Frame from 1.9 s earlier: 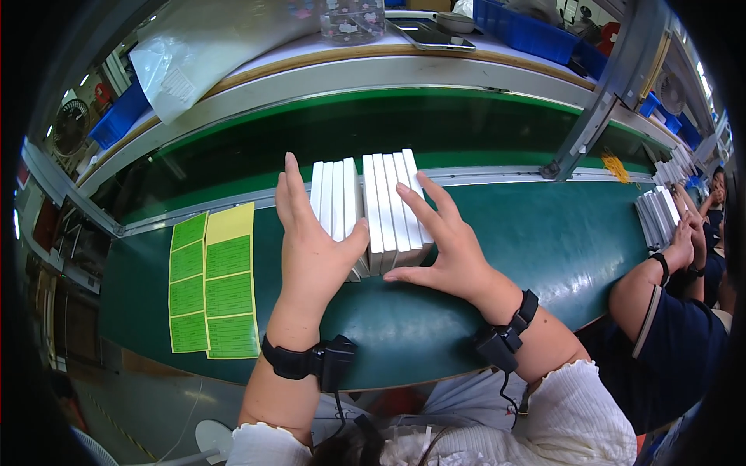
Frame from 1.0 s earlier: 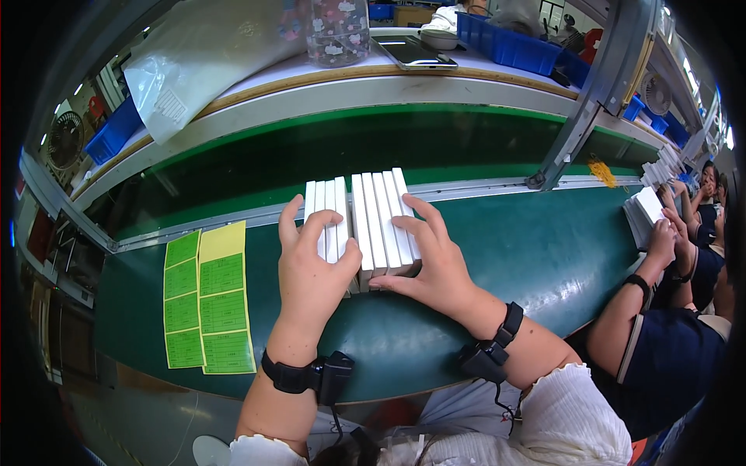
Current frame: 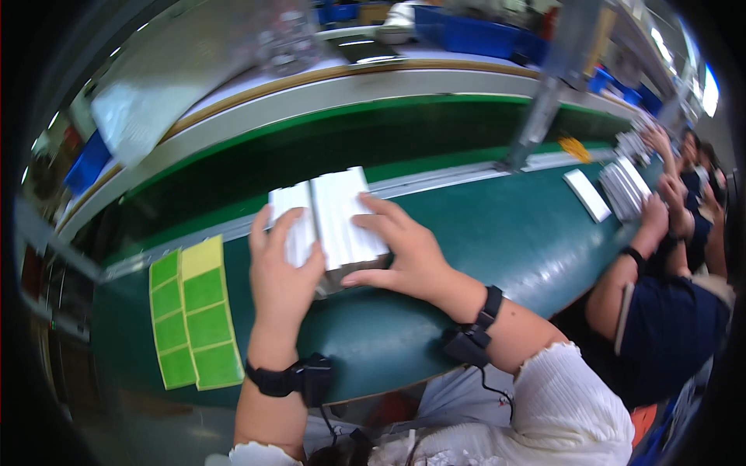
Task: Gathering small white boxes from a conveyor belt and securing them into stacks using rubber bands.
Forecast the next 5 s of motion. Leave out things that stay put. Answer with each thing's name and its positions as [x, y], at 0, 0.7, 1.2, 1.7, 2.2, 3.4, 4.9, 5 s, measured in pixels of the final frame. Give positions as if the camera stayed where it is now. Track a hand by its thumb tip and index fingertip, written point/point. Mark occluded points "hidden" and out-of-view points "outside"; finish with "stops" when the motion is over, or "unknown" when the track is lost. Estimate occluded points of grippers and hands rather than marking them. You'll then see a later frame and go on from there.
single white box: [587, 195] [587, 195] [582, 191] [520, 206] [486, 199] [450, 189] [377, 218] [383, 218]
left hand: [312, 248]/[299, 216] [341, 258]/[327, 215] [332, 261]/[324, 227] [344, 260]/[335, 225] [345, 260]/[333, 226] [331, 257]/[320, 220] [276, 233]/[279, 224] [282, 232]/[285, 223]
right hand: [351, 282]/[361, 220] [388, 247]/[365, 205] [558, 194]/[574, 196] [509, 226]/[519, 199] [473, 212]/[489, 185] [410, 205]/[426, 173] [367, 227]/[366, 210] [371, 227]/[362, 218]

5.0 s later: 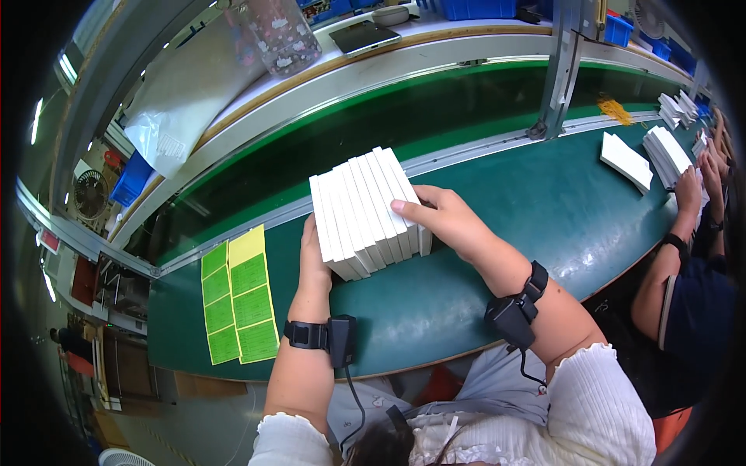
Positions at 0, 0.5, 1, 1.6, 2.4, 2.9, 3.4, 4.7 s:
stack of white boxes: [364, 212] [353, 212] [351, 219] [352, 228] [331, 212] [322, 213] [328, 212] [369, 207]
single white box: [406, 195] [404, 188] hidden hidden [380, 186] [392, 184] [394, 178] [409, 177]
left hand: [321, 214]/[327, 205] [283, 216]/[330, 188] [297, 207]/[339, 185] [301, 214]/[352, 189] [310, 213]/[338, 186] [294, 227]/[329, 197] [274, 243]/[313, 212] [385, 261]/[347, 200]
right hand: [397, 204]/[395, 195] [406, 215]/[395, 197] [394, 199]/[396, 197] [399, 249]/[401, 176] [405, 218]/[391, 182] [420, 194]/[402, 165] [418, 200]/[402, 166] [401, 251]/[385, 209]

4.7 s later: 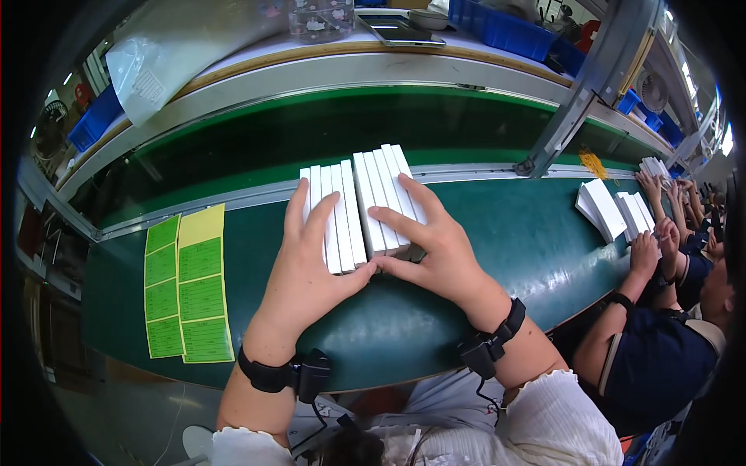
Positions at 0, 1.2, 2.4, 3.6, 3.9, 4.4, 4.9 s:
stack of white boxes: [359, 210] [356, 207] [355, 206] [354, 212] [356, 212] [351, 213] [389, 255]
left hand: [366, 272]/[338, 197] [362, 261]/[314, 182] [363, 258]/[311, 204] [302, 214]/[304, 203] [294, 199]/[301, 180] [303, 206]/[340, 192] [403, 339]/[383, 259]
right hand: [384, 263]/[377, 215] [392, 256]/[409, 185] [393, 256]/[408, 193] [413, 202]/[405, 194] [401, 220]/[393, 209] [407, 210]/[392, 191] [451, 349]/[445, 176]

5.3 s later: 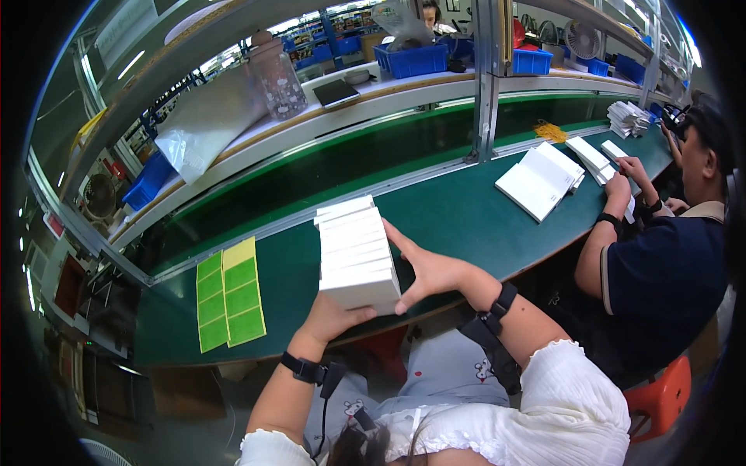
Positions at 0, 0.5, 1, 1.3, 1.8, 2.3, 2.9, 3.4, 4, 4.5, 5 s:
stack of white boxes: [356, 254] [359, 258] [349, 244] [346, 239] [355, 237] [351, 244] [346, 259] [337, 267] [344, 264] [359, 265] [364, 236]
bunch of yellow rubber bands: hidden hidden hidden hidden hidden hidden [553, 132] [545, 135] [538, 125] [530, 120] [415, 140]
left hand: [376, 317]/[360, 268] [369, 316]/[337, 250] [361, 286]/[333, 245] [356, 275]/[322, 230] [369, 276]/[316, 216] [367, 291]/[328, 236] [371, 283]/[365, 256] [389, 275]/[383, 262] [378, 276]/[377, 267] [368, 324]/[348, 281] [381, 293]/[329, 229]
right hand: [401, 311]/[384, 216] [401, 248]/[384, 229] [378, 205]/[358, 207] [370, 210]/[346, 215] [373, 196]/[347, 207] [367, 195]/[343, 214] [560, 120]/[564, 125] [551, 140]/[540, 125] [547, 109]/[546, 107] [546, 108]/[546, 108] [425, 129]/[426, 128]

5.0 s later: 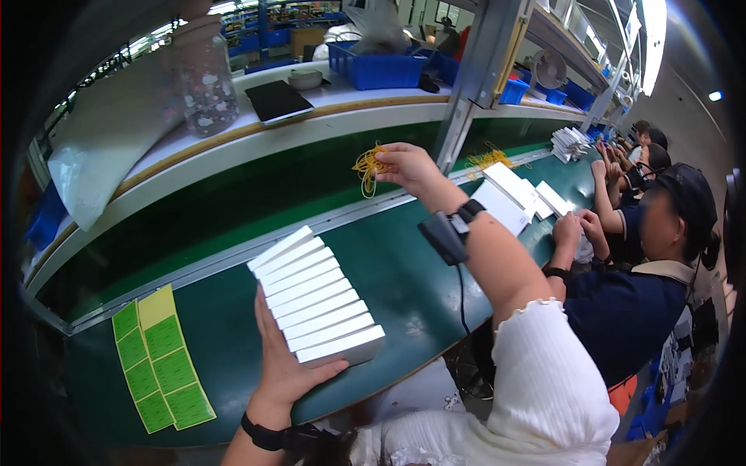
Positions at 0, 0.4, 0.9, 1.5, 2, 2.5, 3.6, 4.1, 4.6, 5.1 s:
stack of white boxes: [316, 299] [319, 301] [319, 300] [319, 300] [318, 304] [317, 308] [305, 329] [339, 402] [337, 442] [347, 436]
bunch of yellow rubber bands: [369, 168] [375, 175] [387, 181] stops
single yellow rubber band: hidden hidden hidden [366, 186] [408, 274] [396, 313] hidden hidden hidden hidden
right hand: [379, 152]/[378, 150] [382, 169]/[382, 164] [391, 157]/[390, 156] [380, 198]/[362, 202] [404, 332]/[359, 242] [392, 358]/[327, 250] [352, 388]/[309, 337] [370, 338]/[344, 343] [329, 398]/[320, 408] [341, 381]/[330, 407]

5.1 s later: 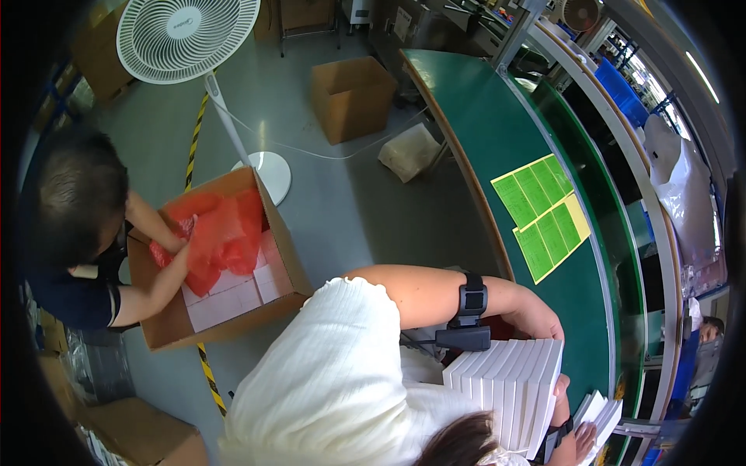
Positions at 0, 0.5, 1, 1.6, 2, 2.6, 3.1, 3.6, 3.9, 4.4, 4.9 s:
stack of white boxes: [507, 393] [508, 391] [498, 396] [487, 389] [509, 402] [499, 403] [504, 410] [508, 408] [556, 387] [575, 322] [586, 317]
single yellow rubber band: hidden hidden [540, 376] [500, 376] [504, 392] [501, 391] [508, 406] [518, 416] [556, 387] hidden hidden
left hand: [551, 358]/[551, 364] [558, 322]/[529, 320] [566, 371]/[530, 353] [524, 341]/[496, 342] [533, 345]/[498, 339] [544, 351]/[506, 343] [496, 346]/[465, 354] [497, 401]/[503, 398] [541, 378]/[547, 340] [539, 355]/[581, 281] [557, 347]/[584, 276]
right hand: [558, 389]/[527, 378] [554, 387]/[526, 380] [533, 383]/[499, 374] [522, 383]/[487, 373] [535, 397]/[500, 383] [526, 398]/[496, 379] [529, 424]/[502, 399] [547, 419]/[521, 393] [581, 403]/[564, 368] [522, 364]/[560, 324] [546, 357]/[569, 320]

